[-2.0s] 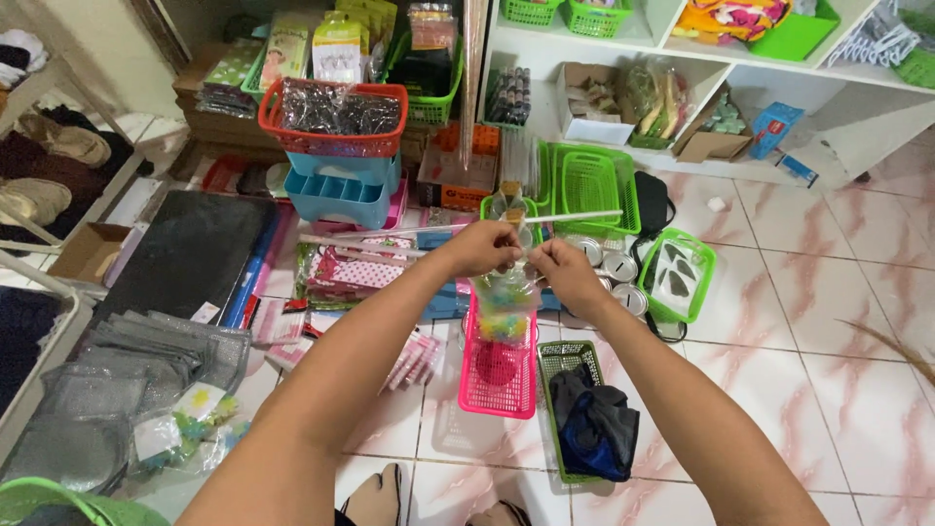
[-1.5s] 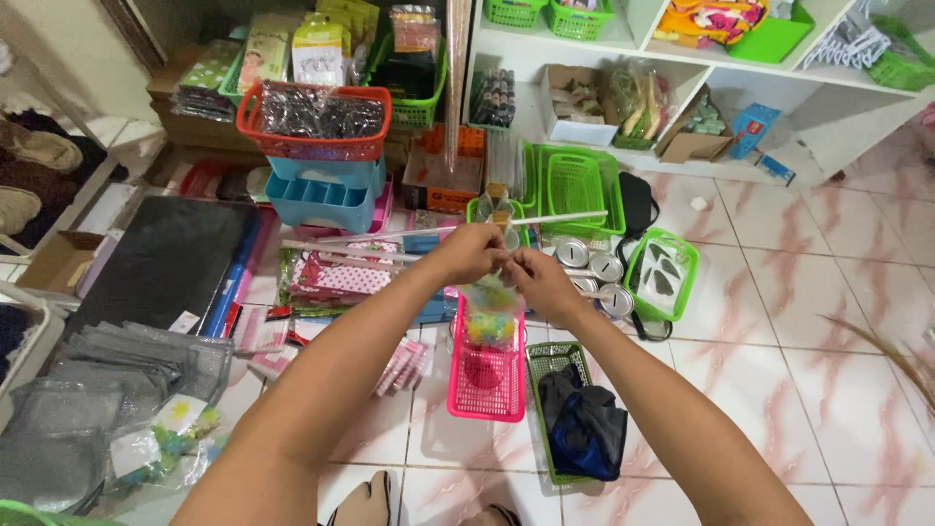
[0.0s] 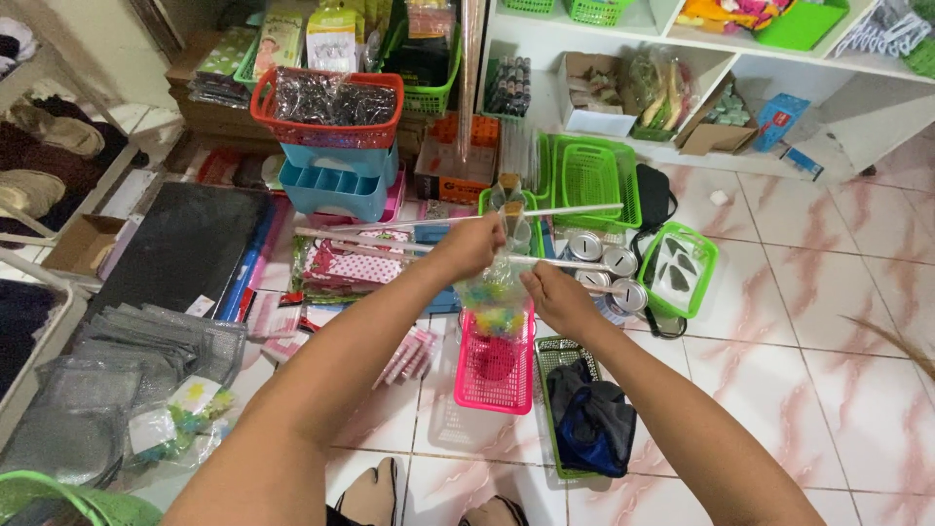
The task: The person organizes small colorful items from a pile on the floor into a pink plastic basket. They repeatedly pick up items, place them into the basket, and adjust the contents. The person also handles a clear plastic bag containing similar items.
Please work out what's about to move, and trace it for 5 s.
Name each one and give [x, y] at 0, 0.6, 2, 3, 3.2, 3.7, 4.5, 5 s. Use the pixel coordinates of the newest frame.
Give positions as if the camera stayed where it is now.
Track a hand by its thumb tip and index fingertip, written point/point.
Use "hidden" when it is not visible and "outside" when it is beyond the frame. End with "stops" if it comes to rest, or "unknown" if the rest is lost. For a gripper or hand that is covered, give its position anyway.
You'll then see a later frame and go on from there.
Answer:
left hand: [497, 242]/[495, 238] [524, 249]/[521, 242] [523, 270]/[517, 266] [515, 247]/[507, 246] [515, 244]/[508, 245] [513, 261]/[508, 259] [501, 278]/[495, 268] [482, 287]/[487, 283]
right hand: [519, 278]/[531, 284] [526, 262]/[522, 266] [536, 265]/[539, 265] [527, 281]/[532, 280] [531, 283]/[536, 284] [518, 294]/[524, 281] [539, 284]/[543, 280] [535, 296]/[538, 294]

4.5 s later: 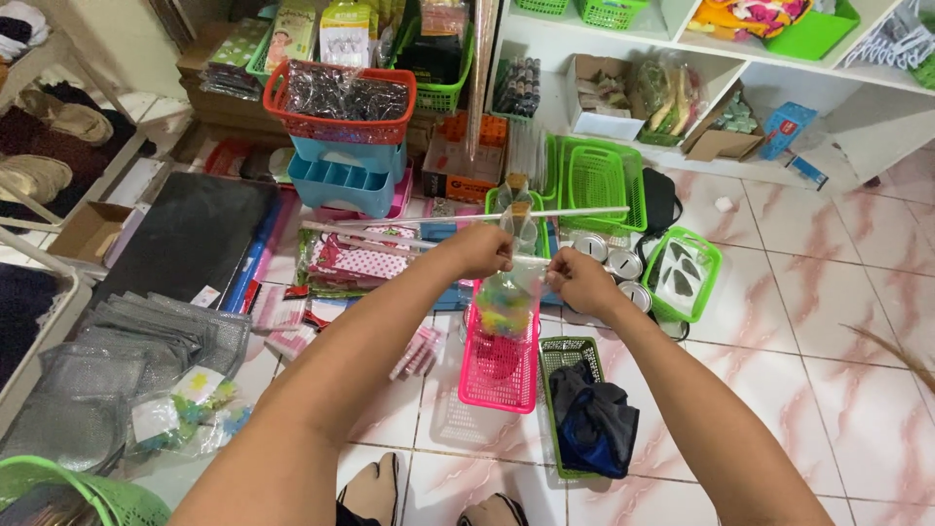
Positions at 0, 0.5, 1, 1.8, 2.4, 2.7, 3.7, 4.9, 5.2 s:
clear packets of yellow and green clips: [505, 302] [505, 303] [509, 301] [509, 309] [510, 306] [511, 307] [499, 321] [514, 304] [514, 304]
left hand: [509, 270]/[504, 261] [490, 279]/[495, 275] [486, 304]/[491, 304] [494, 309]/[472, 272] [489, 242]/[526, 265] [495, 244]/[532, 260] [374, 294]/[367, 297] [161, 384]/[162, 373] [148, 394]/[148, 387]
right hand: [546, 277]/[550, 274] [542, 289]/[545, 287] [538, 313]/[539, 308] [541, 297]/[545, 293] [556, 249]/[528, 261] [554, 245]/[542, 257] [436, 275]/[440, 248] [221, 359]/[224, 344] [192, 377]/[188, 360]

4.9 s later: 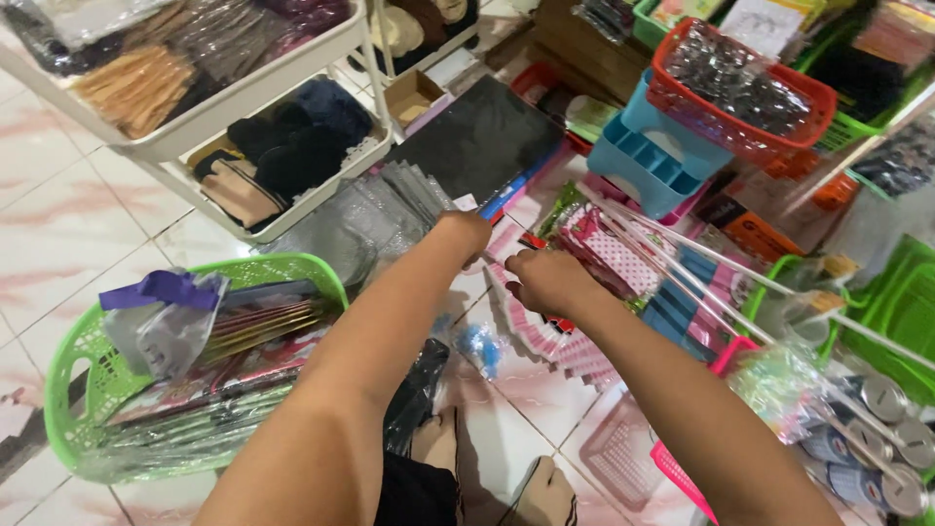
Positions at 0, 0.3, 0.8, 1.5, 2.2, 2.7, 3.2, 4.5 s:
clear packets of green and blue clips: [436, 290] [436, 290] [415, 292] [464, 254] [669, 339] [674, 346] [734, 351] [823, 466]
left hand: [443, 270]/[443, 260] [419, 267]/[418, 260] [392, 274]/[392, 246] [438, 263]/[436, 255] [670, 322]/[662, 320] [683, 327]/[671, 340] [765, 326]/[728, 262] [903, 469]/[894, 457]
right hand: [514, 290]/[518, 276] [475, 284]/[474, 266] [427, 296]/[433, 286] [475, 261]/[482, 241] [672, 375]/[694, 322] [684, 368]/[694, 345] [780, 362]/[782, 353] [878, 475]/[868, 474]

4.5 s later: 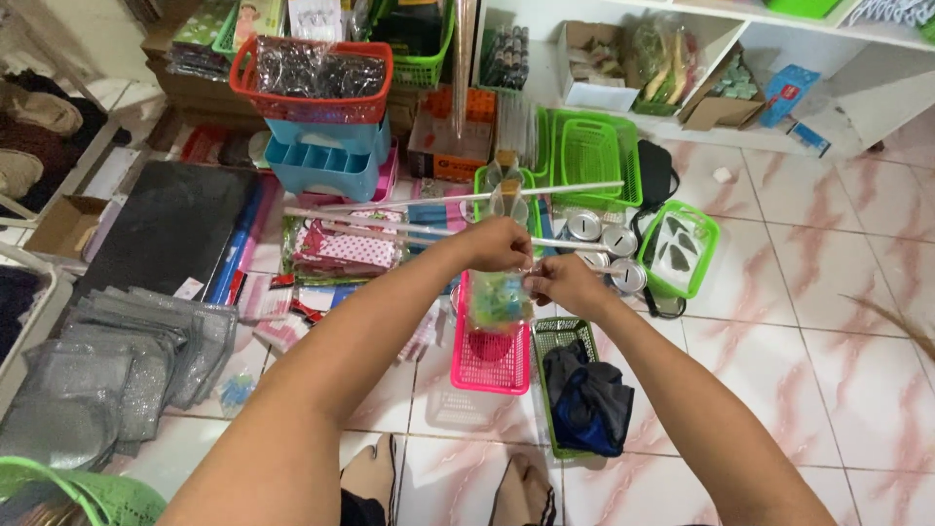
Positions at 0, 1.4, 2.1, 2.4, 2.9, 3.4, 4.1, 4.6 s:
clear packets of green and blue clips: [501, 298] [495, 312] [491, 260] [467, 226] [452, 162] [463, 173] [471, 206] [475, 206]
left hand: [527, 266]/[525, 262] [472, 301]/[474, 295] [479, 254]/[483, 238] [464, 210]/[463, 203] [431, 131]/[425, 123] [444, 129]/[446, 133] [486, 170]/[487, 172] [482, 155]/[482, 157]
right hand: [526, 280]/[526, 283] [513, 309]/[522, 303] [516, 231]/[517, 233] [512, 191]/[514, 193] [517, 132]/[512, 134] [529, 145]/[524, 141] [518, 154]/[508, 163] [513, 162]/[508, 166]

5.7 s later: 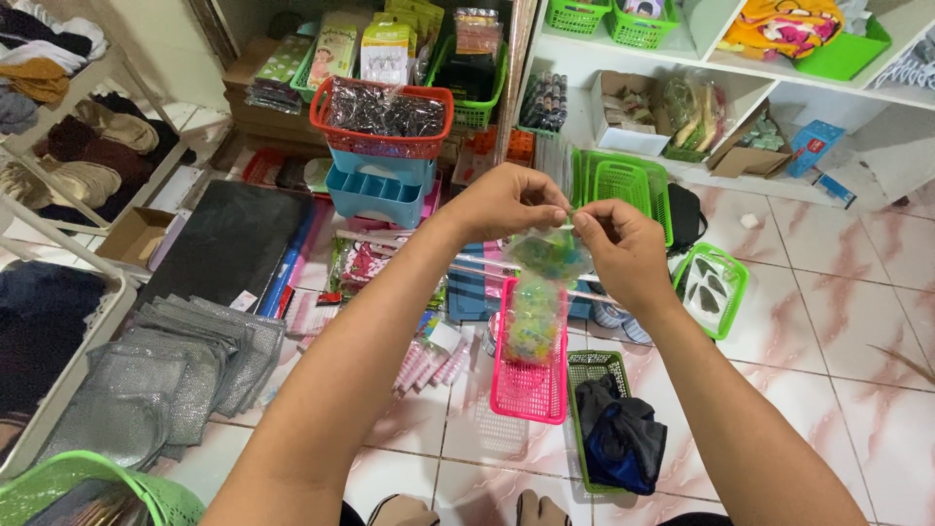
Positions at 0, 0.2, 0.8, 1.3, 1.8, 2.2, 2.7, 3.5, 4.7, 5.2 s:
clear packets of green and blue clips: [549, 253] [549, 255] [544, 254] [549, 235] [544, 252] [562, 236] [566, 229] [581, 233] [556, 297] [546, 336]
left hand: [564, 218]/[564, 214] [566, 216]/[562, 219] [551, 227]/[546, 220] [544, 195]/[540, 181] [566, 217]/[566, 209] [569, 208]/[539, 140] [559, 255]/[557, 214] [580, 243]/[574, 218] [560, 257]/[560, 265] [537, 335]/[534, 325]
right hand: [577, 218]/[575, 220] [578, 219]/[574, 222] [600, 211]/[596, 218] [584, 230]/[580, 228] [569, 242]/[564, 235] [601, 216]/[594, 224] [582, 238]/[589, 220] [612, 219]/[595, 223] [585, 271]/[582, 275] [562, 333]/[565, 329]

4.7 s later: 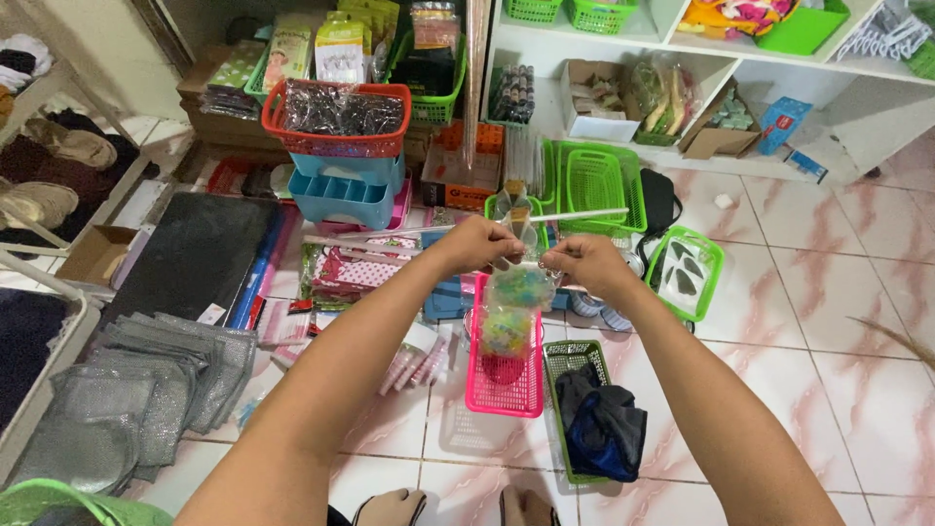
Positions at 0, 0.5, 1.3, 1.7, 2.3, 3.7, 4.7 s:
clear packets of yellow and green clips: [505, 332] [505, 332] [505, 332] [505, 332] [505, 332] [507, 296] [507, 292]
clear packets of green and blue clips: [520, 286] [515, 326] [514, 321] [511, 338] [510, 341] [507, 342] [510, 326]
left hand: [521, 246]/[522, 254] [506, 326]/[503, 316] [524, 359]/[510, 351] [493, 392]/[496, 387] [508, 399]/[504, 390] [512, 408]/[513, 388] [521, 372]/[520, 370]
right hand: [547, 258]/[545, 262] [530, 322]/[534, 317] [536, 338]/[541, 329] [535, 336]/[541, 329] [528, 334]/[531, 325] [514, 306]/[524, 294] [528, 285]/[525, 258]

